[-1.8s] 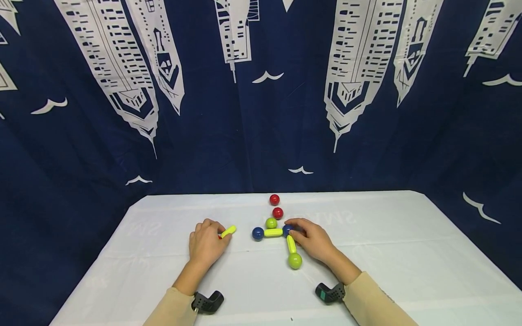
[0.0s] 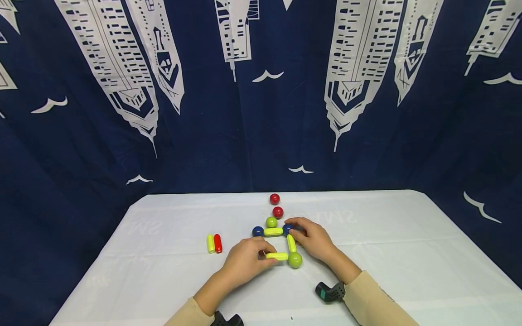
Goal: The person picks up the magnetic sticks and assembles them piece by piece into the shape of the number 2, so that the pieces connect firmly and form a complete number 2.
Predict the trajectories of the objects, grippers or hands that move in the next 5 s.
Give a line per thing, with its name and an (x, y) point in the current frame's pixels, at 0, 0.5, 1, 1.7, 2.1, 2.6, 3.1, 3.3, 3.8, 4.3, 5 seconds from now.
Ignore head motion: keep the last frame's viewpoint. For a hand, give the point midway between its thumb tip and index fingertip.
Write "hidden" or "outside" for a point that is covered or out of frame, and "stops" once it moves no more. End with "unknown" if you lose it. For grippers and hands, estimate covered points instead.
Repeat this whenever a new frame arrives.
green magnetic ball: (272, 223) (272, 223) (272, 223) (272, 223) (272, 223) (272, 223) (272, 222) (271, 221) (263, 213) (257, 248) (259, 262)
left hand: (282, 259) (283, 263) (282, 263) (277, 252) (267, 229) (277, 218) (279, 221) (279, 220) (271, 213) (266, 247) (267, 262)

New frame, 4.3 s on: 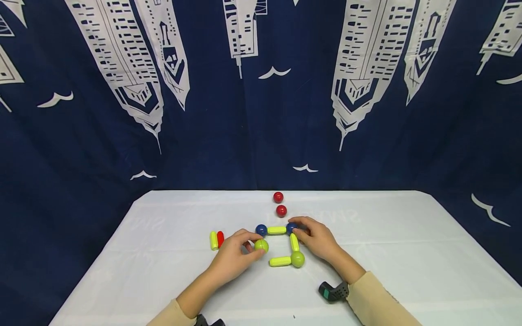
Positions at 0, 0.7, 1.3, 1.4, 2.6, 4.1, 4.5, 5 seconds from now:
green magnetic ball: (261, 246) (263, 260) stops
left hand: (270, 246) (271, 261) (271, 260) (271, 260) (271, 260) (256, 243) (232, 232) (228, 239)
right hand: (297, 226) (297, 225) (296, 246) (297, 251) (300, 257) stops

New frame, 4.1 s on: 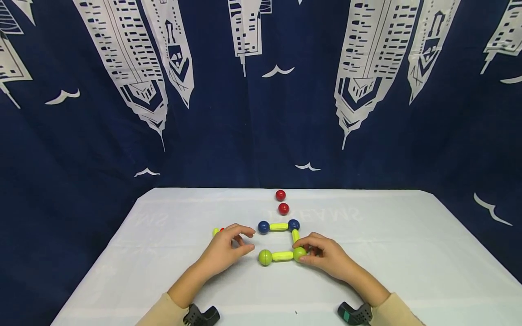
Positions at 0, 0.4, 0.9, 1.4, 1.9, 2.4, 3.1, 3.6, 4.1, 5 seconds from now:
red magnetic stick: (223, 230) (223, 230) (224, 237) (223, 237) (224, 234) (230, 223) (251, 253) (256, 261) (263, 278) (264, 273)
left hand: (259, 240) (235, 230) (231, 237) (230, 238) (231, 235) (238, 224) (261, 246) (268, 253) (273, 274) (270, 270)

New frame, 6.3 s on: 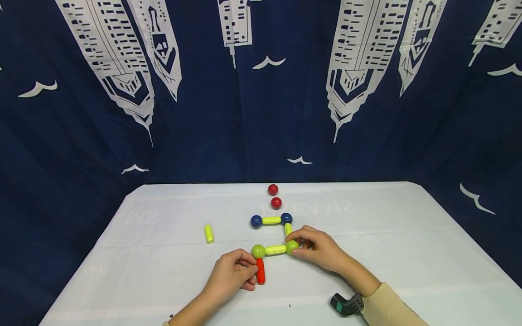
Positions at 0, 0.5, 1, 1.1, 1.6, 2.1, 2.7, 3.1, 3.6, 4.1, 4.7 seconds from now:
red magnetic ball: (276, 203) (276, 203) (276, 203) (276, 203) (276, 203) (276, 204) (271, 199) (257, 216) (254, 241) (248, 249) (252, 275)
left hand: (263, 266) (262, 264) (257, 235) (260, 225) (277, 201) (284, 202) (280, 199) (266, 217) (263, 240) (257, 250) (261, 276)

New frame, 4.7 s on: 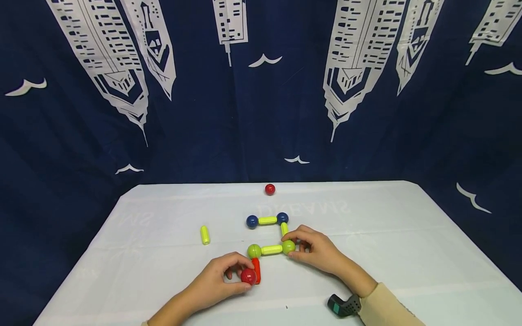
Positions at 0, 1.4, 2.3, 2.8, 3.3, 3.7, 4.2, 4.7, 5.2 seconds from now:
red magnetic ball: (248, 277) (252, 286) (256, 287) stops
right hand: (291, 248) (283, 247) (267, 240) (257, 249) (257, 248) (256, 246) (280, 212) (290, 235) (290, 234)

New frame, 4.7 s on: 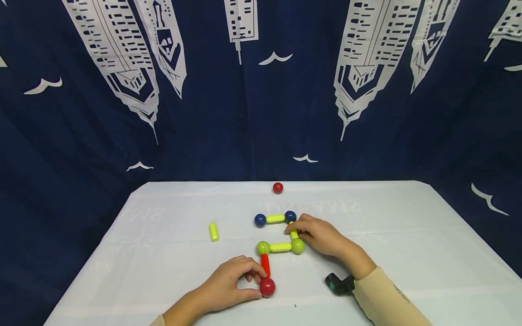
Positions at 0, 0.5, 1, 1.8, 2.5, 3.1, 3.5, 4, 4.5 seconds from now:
yellow magnetic stick: (214, 232) (214, 232) (214, 232) (214, 232) (214, 234) (213, 235) (219, 233) (231, 233) (253, 233)
left hand: (270, 286) (270, 286) (270, 286) (253, 251) (223, 232) (225, 237) (229, 234) (238, 234) (259, 233)

